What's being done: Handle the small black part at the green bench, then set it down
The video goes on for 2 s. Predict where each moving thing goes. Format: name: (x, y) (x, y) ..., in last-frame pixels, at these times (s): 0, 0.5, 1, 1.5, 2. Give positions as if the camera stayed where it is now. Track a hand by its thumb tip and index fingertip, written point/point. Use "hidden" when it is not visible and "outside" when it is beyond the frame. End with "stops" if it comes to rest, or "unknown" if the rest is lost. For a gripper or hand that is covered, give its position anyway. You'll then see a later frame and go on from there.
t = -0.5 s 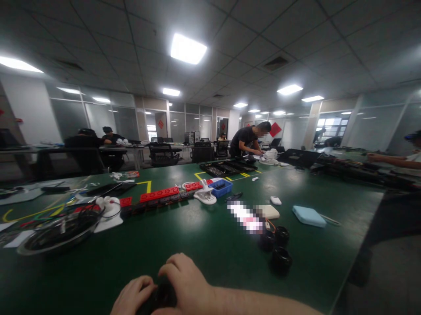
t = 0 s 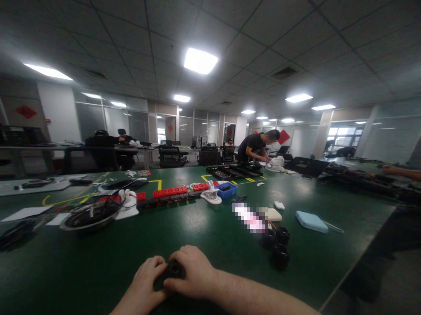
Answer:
small black ring: (174, 267) (193, 236) (205, 256) stops
right hand: (164, 289)/(170, 265) (194, 245)/(192, 233) (208, 271)/(203, 255) (200, 278)/(202, 258) (198, 280)/(202, 257)

